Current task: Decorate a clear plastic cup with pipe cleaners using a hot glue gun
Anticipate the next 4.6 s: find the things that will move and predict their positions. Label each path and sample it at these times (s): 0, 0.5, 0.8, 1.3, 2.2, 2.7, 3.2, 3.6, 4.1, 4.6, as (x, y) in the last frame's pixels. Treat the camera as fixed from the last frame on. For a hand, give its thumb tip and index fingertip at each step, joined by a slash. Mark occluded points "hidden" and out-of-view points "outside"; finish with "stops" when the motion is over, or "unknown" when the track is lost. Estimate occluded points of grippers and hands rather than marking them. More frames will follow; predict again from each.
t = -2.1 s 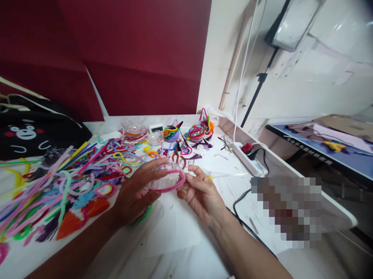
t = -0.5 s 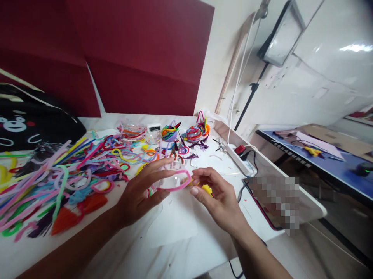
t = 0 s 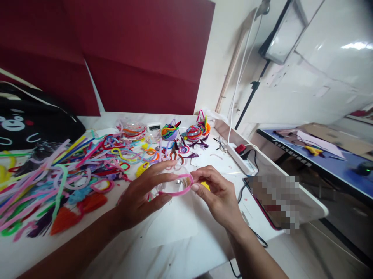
clear plastic cup with pink pipe cleaner: (176, 181) (176, 181) (176, 182) (178, 183) (179, 188) (184, 197) stops
yellow hot glue gun: (205, 186) (205, 186) (204, 185) (203, 183) (234, 172) (231, 175) (229, 176) (228, 176) (229, 176) (233, 174)
left hand: (168, 196)/(177, 177) (167, 194)/(176, 177) (167, 194)/(177, 178) (168, 195)/(178, 179) (168, 202)/(178, 189) (172, 211)/(180, 200) (174, 211)/(180, 201) (174, 213)/(179, 202) (174, 213)/(178, 200) (174, 212)/(177, 200)
right hand: (191, 186)/(190, 178) (201, 185)/(198, 176) (218, 205)/(215, 198) (206, 193)/(208, 190) (236, 187)/(233, 179) (234, 193)/(228, 180) (234, 194)/(224, 174) (235, 195)/(220, 165) (237, 198)/(223, 162) (239, 198)/(227, 162)

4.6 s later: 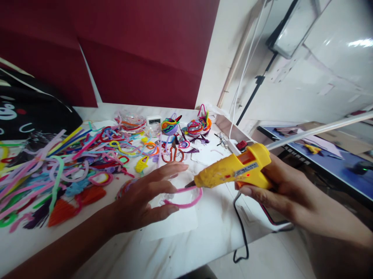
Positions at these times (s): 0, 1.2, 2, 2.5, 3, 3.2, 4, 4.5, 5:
clear plastic cup with pink pipe cleaner: (184, 192) (183, 193) (182, 190) (183, 193) (182, 191) (182, 190) (183, 191) (182, 189) (178, 182)
left hand: (175, 206)/(179, 195) (174, 208)/(178, 195) (174, 206)/(176, 195) (175, 207)/(178, 195) (173, 206)/(177, 194) (173, 206)/(177, 194) (174, 206)/(178, 195) (173, 206)/(176, 194) (168, 199)/(172, 186)

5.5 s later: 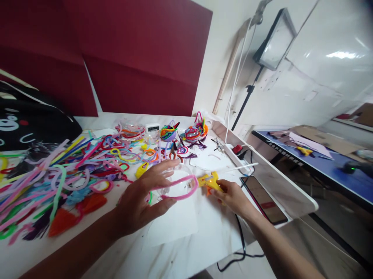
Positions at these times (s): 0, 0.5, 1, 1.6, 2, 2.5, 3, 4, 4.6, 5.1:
clear plastic cup with pink pipe cleaner: (180, 184) (182, 185) (181, 185) (183, 184) (183, 185) (184, 185) (187, 186) (185, 188) (187, 185) (189, 186)
yellow hot glue gun: (210, 182) (220, 188) stops
left hand: (169, 199)/(172, 184) (175, 199)/(179, 186) (176, 200)/(180, 188) (176, 197)/(182, 188) (174, 197)/(181, 189) (175, 191)/(185, 187) (170, 190)/(185, 188) (169, 195)/(179, 193) (171, 192)/(183, 191) (169, 188)/(182, 187)
right hand: (211, 189)/(212, 190) (198, 187)/(196, 180) (195, 182)/(194, 185) (191, 181)/(196, 176) (191, 180)/(196, 175) (194, 181)/(199, 174) (196, 182)/(201, 175) (194, 183)/(200, 177) (195, 181)/(201, 174) (199, 179)/(203, 176)

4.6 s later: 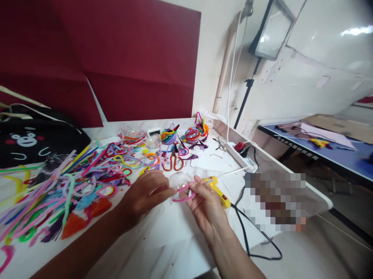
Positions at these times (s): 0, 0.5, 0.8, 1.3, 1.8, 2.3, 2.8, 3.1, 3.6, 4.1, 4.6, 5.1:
clear plastic cup with pink pipe cleaner: (182, 188) (184, 188) (185, 188) (190, 184) (188, 177) (182, 176) (177, 177) (177, 180) (178, 186) (177, 187) (175, 187) (173, 189)
left hand: (165, 195)/(176, 194) (164, 191)/(175, 190) (165, 191)/(175, 190) (169, 188)/(179, 184) (181, 187)/(177, 173) (182, 181)/(173, 171) (177, 182)/(166, 171) (176, 183)/(162, 170) (174, 183)/(172, 179) (179, 188)/(175, 180) (178, 188)/(174, 180) (180, 190)/(172, 182)
right hand: (191, 183)/(198, 175) (194, 181)/(199, 177) (199, 177)/(199, 178) (200, 178)/(203, 174) (199, 173)/(203, 171) (195, 175)/(198, 170) (188, 179)/(188, 178) (189, 181)/(187, 181) (186, 186)/(184, 184) (183, 189)/(182, 188) (184, 191)/(181, 190) (181, 193)/(179, 192)

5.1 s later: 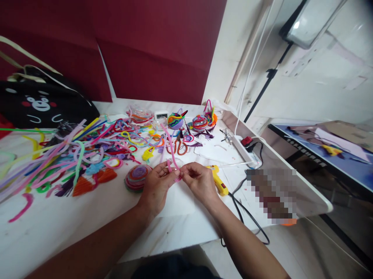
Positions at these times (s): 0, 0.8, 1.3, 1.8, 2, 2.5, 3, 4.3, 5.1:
yellow hot glue gun: (218, 179) (218, 179) (218, 179) (218, 179) (218, 179) (218, 179) (218, 179) (211, 174) (216, 160)
left hand: (182, 171)/(175, 163) (183, 172)/(175, 165) (182, 173)/(175, 165) (183, 174)/(174, 164) (183, 174)/(176, 163) (184, 178)/(178, 165) (185, 179)/(179, 166) (180, 169)/(178, 163) (180, 168)/(175, 159)
right hand: (182, 174)/(180, 173) (181, 175)/(183, 172) (180, 177)/(185, 170) (182, 178)/(184, 172) (184, 172)/(184, 170) (182, 162)/(186, 164) (186, 164)/(188, 165) (215, 181)/(217, 183) (212, 172)/(213, 165)

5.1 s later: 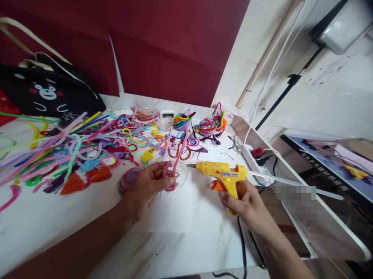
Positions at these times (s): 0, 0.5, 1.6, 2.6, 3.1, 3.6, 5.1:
yellow hot glue gun: (224, 177) (217, 176) (214, 181) (215, 184) (215, 185) (215, 185) (217, 187)
right hand: (217, 189)/(219, 179) (212, 189)/(212, 179) (212, 195)/(211, 188) (214, 196)/(212, 187) (213, 199)/(212, 191) (214, 200)/(213, 191) (215, 203)/(217, 184)

